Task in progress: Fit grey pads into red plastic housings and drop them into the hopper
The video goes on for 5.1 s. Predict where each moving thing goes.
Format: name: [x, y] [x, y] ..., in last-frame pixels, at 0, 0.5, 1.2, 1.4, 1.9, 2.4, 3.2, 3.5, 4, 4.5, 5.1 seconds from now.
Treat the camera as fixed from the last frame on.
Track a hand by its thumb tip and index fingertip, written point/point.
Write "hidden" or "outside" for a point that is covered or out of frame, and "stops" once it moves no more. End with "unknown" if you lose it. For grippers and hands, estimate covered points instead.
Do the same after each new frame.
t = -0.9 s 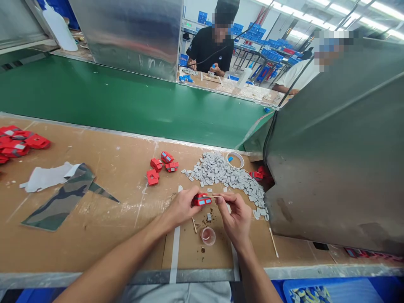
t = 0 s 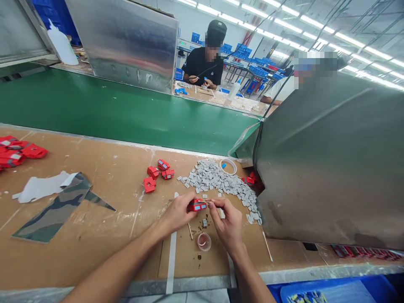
red plastic housing: [198, 205] [197, 203] [197, 202] [196, 200] [197, 203] [198, 206] [200, 210] [199, 210] [199, 207] [200, 213] [199, 201]
thin wooden glue stick: [210, 201] [214, 244] [210, 243] stops
small grey pad: hidden hidden hidden hidden [212, 196] [208, 200] [204, 205] [203, 205] hidden hidden [198, 199]
left hand: [197, 209]/[196, 209] [199, 209]/[200, 205] [200, 208]/[199, 203] [200, 206]/[200, 197] [200, 210]/[201, 200] [199, 212]/[202, 200] [198, 214]/[202, 207] [199, 214]/[201, 208] [195, 208]/[201, 203] [192, 207]/[201, 206] [194, 205]/[197, 197]
right hand: [211, 203]/[209, 205] [224, 246]/[220, 247] [219, 190]/[217, 190] [220, 188]/[217, 189] [212, 196]/[206, 193] [207, 200]/[205, 195] [204, 205]/[206, 209] [205, 205]/[207, 213] [204, 203]/[205, 207] [202, 207]/[204, 212] [203, 205]/[198, 195]

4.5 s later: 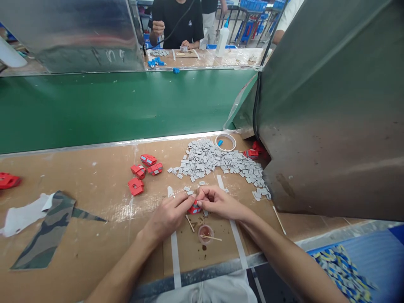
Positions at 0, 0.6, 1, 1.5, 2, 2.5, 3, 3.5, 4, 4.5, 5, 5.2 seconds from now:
red plastic housing: [194, 207] [194, 200] [200, 192] [203, 195] [205, 191] [201, 188] [193, 193] [193, 197] [195, 198] [330, 275] [403, 217] outside
red plastic housing: [155, 169] [155, 169] [155, 169] [155, 169] [155, 169] [155, 169] [155, 169] [155, 169] [155, 169] [155, 169] [158, 170] [159, 179]
small grey pad: hidden [189, 194] [195, 189] [195, 192] [195, 189] [195, 185] [188, 191] [201, 196] [219, 203] [241, 211] hidden hidden
left hand: [186, 202]/[197, 198] [187, 200]/[187, 191] [189, 193]/[190, 193] [190, 197]/[190, 198] [189, 195]/[190, 195] [190, 193]/[189, 186] [190, 196]/[194, 184] [188, 200]/[196, 189] [189, 201]/[196, 190] [162, 174]/[159, 168] [159, 173]/[156, 167] [160, 174]/[161, 171]
right hand: [194, 202]/[199, 205] [193, 202]/[189, 188] [192, 197]/[191, 186] [193, 199]/[189, 190] [192, 197]/[190, 188] [192, 194]/[193, 185] [195, 192]/[193, 193] [194, 195]/[194, 200] [195, 196]/[195, 204] [258, 220]/[255, 222] [390, 212]/[383, 211] [398, 212]/[388, 207]

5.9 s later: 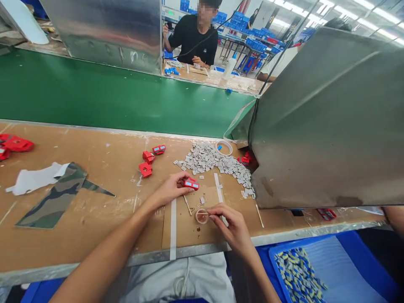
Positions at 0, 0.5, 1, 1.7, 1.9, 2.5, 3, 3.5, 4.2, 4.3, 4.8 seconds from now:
thin wooden glue stick: [209, 214] [209, 210] [212, 184] [203, 179] [203, 179] [210, 217] stops
small grey pad: hidden hidden hidden hidden hidden hidden [222, 173] [217, 171] [208, 176] [205, 176] [200, 180]
left hand: [195, 191]/[193, 184] [195, 191]/[194, 185] [193, 188]/[196, 182] [193, 188]/[197, 183] [193, 187]/[197, 182] [191, 188]/[196, 182] [193, 187]/[195, 182] [193, 186]/[196, 175] [196, 185]/[197, 175] [195, 185]/[197, 174] [196, 189]/[198, 182]
right hand: [212, 215]/[207, 216] [213, 211]/[214, 215] [221, 182]/[222, 187] [204, 178]/[205, 181] [203, 178]/[204, 181] [215, 219]/[215, 219] [224, 172]/[220, 172] [219, 171]/[216, 172] [209, 176]/[207, 177] [207, 175]/[205, 177] [201, 180]/[201, 180]

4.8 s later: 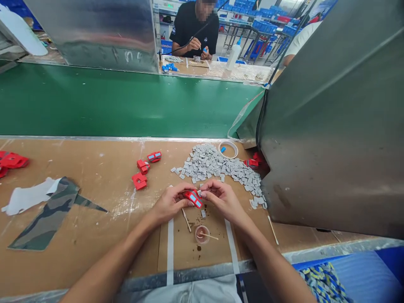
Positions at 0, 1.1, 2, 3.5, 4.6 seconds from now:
left hand: [195, 203]/[197, 193] [192, 202]/[195, 196] [191, 203]/[197, 202] [194, 196]/[193, 200] [197, 203]/[200, 187]
right hand: [199, 193]/[200, 192] [200, 197]/[201, 203] [196, 205]/[201, 208] [195, 199]/[194, 190] [196, 195]/[195, 196]

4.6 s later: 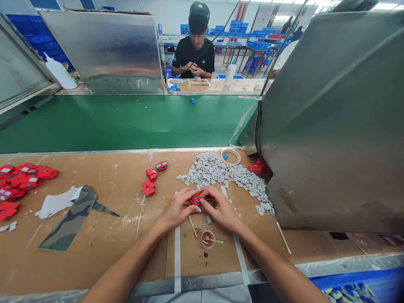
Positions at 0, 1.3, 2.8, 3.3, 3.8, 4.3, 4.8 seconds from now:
red plastic housing: [196, 199] [200, 196] [203, 199] outside [403, 240] [370, 241] [370, 241]
red plastic housing: [148, 188] [148, 188] [148, 188] [150, 185] [152, 181] [178, 191] [186, 195]
left hand: [202, 208]/[204, 193] [196, 198]/[198, 199] [200, 202]/[198, 185] unknown
right hand: [200, 200]/[200, 202] [198, 202]/[194, 191] [209, 202]/[214, 208] outside [402, 241]/[394, 240] [270, 266]/[264, 255] [215, 238]/[208, 240]

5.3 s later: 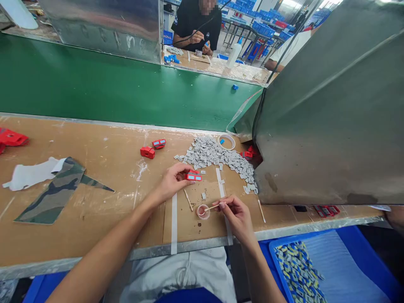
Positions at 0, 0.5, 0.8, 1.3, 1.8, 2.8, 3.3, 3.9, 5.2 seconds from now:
red plastic housing: [193, 176] [193, 178] [194, 178] [193, 178] [191, 177] [187, 169] [193, 177] [193, 178] [192, 181]
thin wooden glue stick: [213, 207] [208, 170] [204, 171] [202, 172] [208, 213] [202, 209] stops
right hand: [221, 205]/[219, 208] [213, 167]/[212, 171] [205, 170]/[204, 173] [202, 171]/[201, 174] [214, 213]/[211, 216] [199, 172]/[196, 175] [201, 170]/[198, 173] [199, 173]/[197, 178] [196, 178]/[194, 179]

